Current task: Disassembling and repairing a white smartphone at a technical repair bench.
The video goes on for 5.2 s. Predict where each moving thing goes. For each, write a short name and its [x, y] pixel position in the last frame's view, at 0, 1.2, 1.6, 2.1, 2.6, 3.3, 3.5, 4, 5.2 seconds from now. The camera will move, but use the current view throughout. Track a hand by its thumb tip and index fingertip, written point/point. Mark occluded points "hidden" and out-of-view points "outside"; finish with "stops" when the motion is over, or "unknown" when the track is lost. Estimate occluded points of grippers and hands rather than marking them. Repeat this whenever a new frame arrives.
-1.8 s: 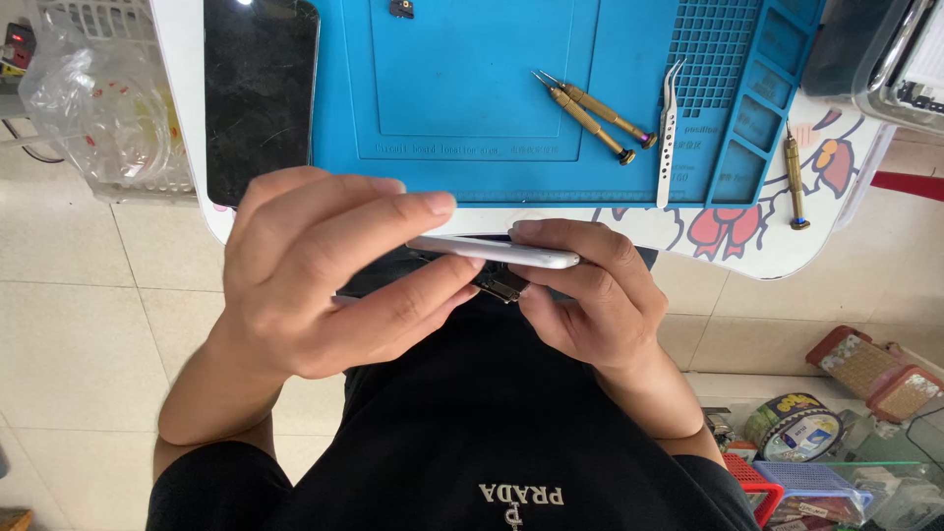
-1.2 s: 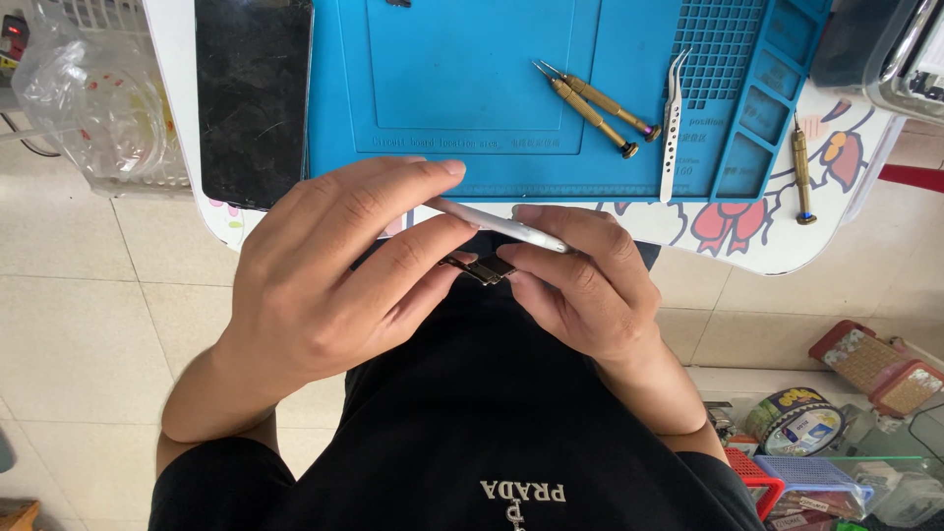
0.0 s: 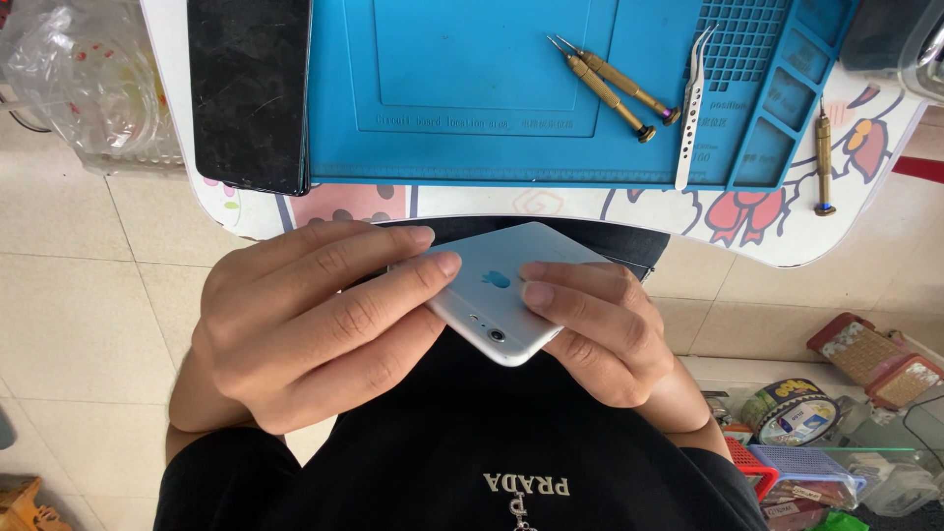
white smartphone housing: [504, 286] [506, 299] [502, 299] [503, 308] [506, 311] [504, 305] stops
left hand: [452, 317]/[445, 302] [459, 331]/[449, 314] [445, 327]/[444, 309] [447, 347]/[440, 333] [451, 345]/[440, 333] [447, 340]/[441, 326] [443, 337]/[437, 322] [441, 335]/[453, 319] [422, 335]/[437, 321]
right hand: [518, 326]/[528, 306] [522, 338]/[531, 308] [521, 334]/[527, 311] [521, 348]/[538, 337] [524, 343]/[541, 347] [525, 343]/[545, 343] [523, 341]/[535, 340] [522, 350]/[537, 335] [513, 357]/[521, 340]

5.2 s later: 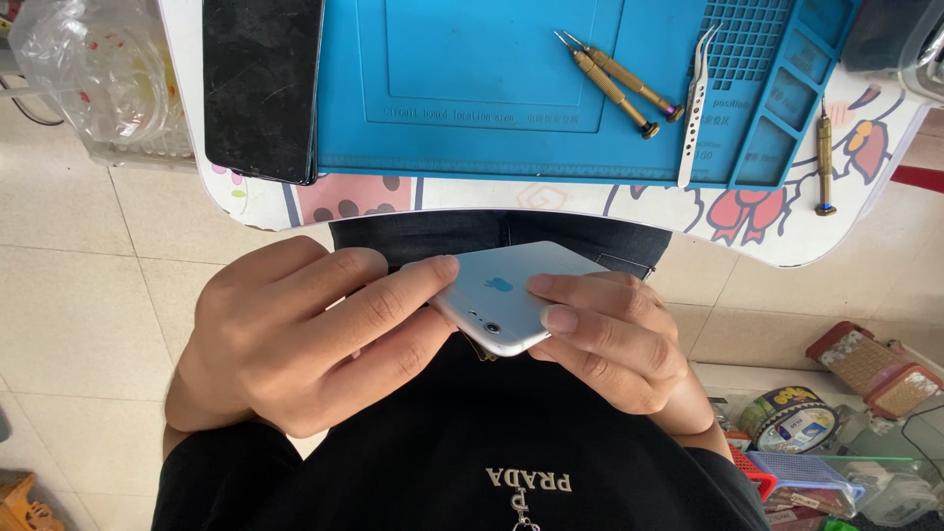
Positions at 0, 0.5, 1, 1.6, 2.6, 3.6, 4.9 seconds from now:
white smartphone housing: [509, 292] [502, 291] [501, 281] [501, 283] [499, 270] [492, 255] [506, 183]
black phone logic board: [482, 351] [480, 345] [480, 337] [488, 346] [488, 318] [483, 294] [511, 176]
left hand: [437, 316]/[452, 302] [436, 324]/[451, 308] [436, 306]/[457, 280] [445, 311]/[464, 281] [444, 294]/[448, 270] [443, 273]/[439, 252] [440, 129]/[458, 126]
right hand: [521, 345]/[531, 327] [521, 343]/[528, 326] [513, 333]/[525, 314] [519, 331]/[530, 320] [515, 314]/[528, 302] [506, 301]/[517, 275] [527, 197]/[533, 174]

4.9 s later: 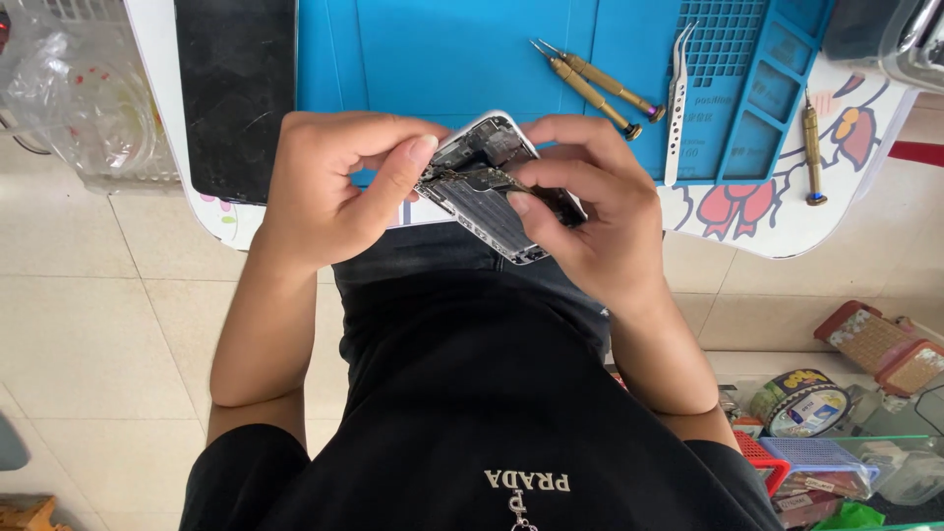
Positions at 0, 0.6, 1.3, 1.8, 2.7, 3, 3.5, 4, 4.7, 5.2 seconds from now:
white smartphone housing: [494, 187] [482, 142] [486, 127] [484, 126] [474, 131] [472, 131] [475, 126] [477, 127] [483, 127] [485, 126]
black phone logic board: [499, 180] [492, 128] [485, 119] [484, 123] [486, 109] [484, 109] [488, 105] [492, 112] [500, 103] [499, 102]
left hand: [425, 139]/[442, 135] [401, 100]/[425, 96] [392, 90]/[416, 85] [389, 89]/[415, 85] [398, 95]/[423, 90] stops
right hand: [516, 200]/[520, 177] [489, 159]/[498, 113] [493, 178]/[531, 149] [496, 177]/[528, 161] [501, 154]/[509, 107] [497, 146]/[500, 102] [482, 157]/[517, 118] [501, 159]/[533, 134] [519, 139]/[544, 114] [513, 136]/[544, 106]

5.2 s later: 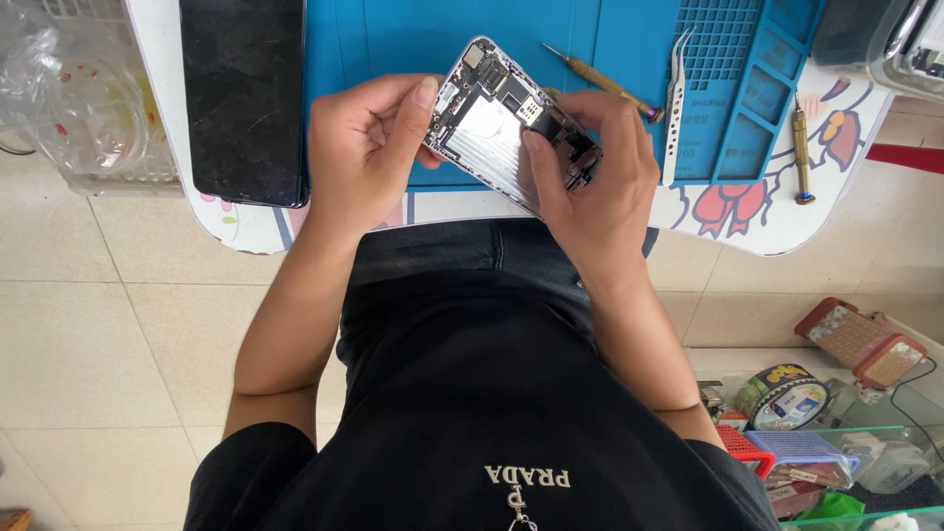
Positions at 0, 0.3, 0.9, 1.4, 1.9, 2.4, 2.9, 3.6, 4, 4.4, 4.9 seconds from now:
white smartphone housing: [509, 125] [502, 138] [476, 134] [472, 124] [475, 114] [480, 118] [479, 120] [485, 128] stops
left hand: [429, 92]/[450, 85] [423, 87]/[451, 82] [503, 117]/[497, 84] [502, 101]/[490, 74] [504, 89]/[496, 59] [514, 108]/[495, 59] [513, 105]/[493, 62] [519, 115]/[501, 72] [513, 115]/[497, 77] stops
right hand: [533, 135]/[567, 107] [521, 150]/[550, 95] [502, 161]/[513, 126] [518, 189]/[514, 110] [531, 165]/[545, 140] [535, 172]/[551, 153] [521, 172]/[545, 160] [532, 143]/[536, 112] [531, 143]/[534, 112] [531, 145]/[534, 115] [540, 137]/[558, 90]

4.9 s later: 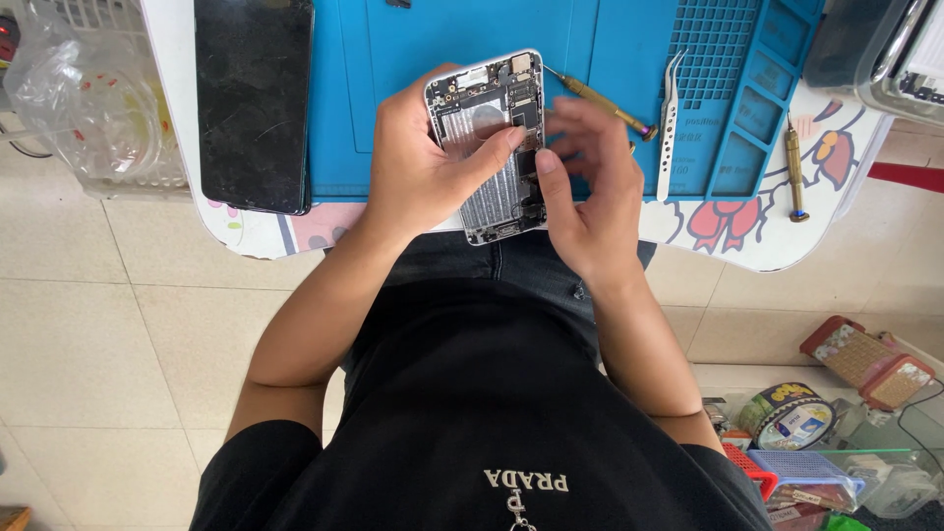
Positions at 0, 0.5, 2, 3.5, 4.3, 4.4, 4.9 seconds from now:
left hand: [516, 131]/[507, 90] [513, 131]/[505, 89] [517, 137]/[501, 97] [523, 129]/[509, 85] [517, 138]/[470, 41] [513, 136]/[459, 51] [471, 170]/[465, 122]
right hand: [544, 151]/[561, 108] [469, 176]/[494, 102] [452, 188]/[469, 103] [514, 136]/[551, 60] [531, 168]/[551, 104] [529, 166]/[553, 113] [534, 157]/[571, 98]

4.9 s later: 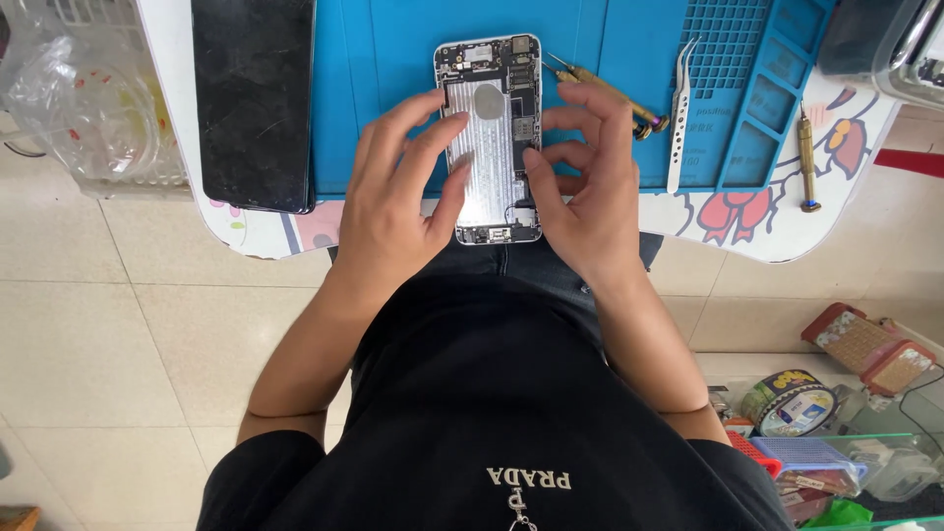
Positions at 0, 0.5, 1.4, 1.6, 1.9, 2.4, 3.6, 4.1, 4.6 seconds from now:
gold screwdriver with black cap: [593, 96] [593, 96] [593, 96] [600, 106] [667, 121] [577, 152] [642, 57] stops
gold screwdriver with purple cap: [615, 97] [615, 97] [615, 97] [615, 97] [615, 97] [615, 97] [615, 97] [634, 100] outside
left hand: [468, 167]/[461, 119] [462, 162]/[466, 129] [439, 89]/[447, 54] [398, 114]/[404, 86] [399, 124]/[399, 91] [528, 177]/[512, 111] [506, 138]/[515, 107] [502, 133]/[521, 106] [496, 131]/[518, 110]
right hand: [533, 153]/[569, 92] [546, 157]/[548, 119] [619, 140]/[640, 128] [629, 132]/[649, 122] [703, 130]/[714, 132] [634, 148]/[637, 142] [597, 111]/[632, 85] [637, 106]/[649, 97] outside

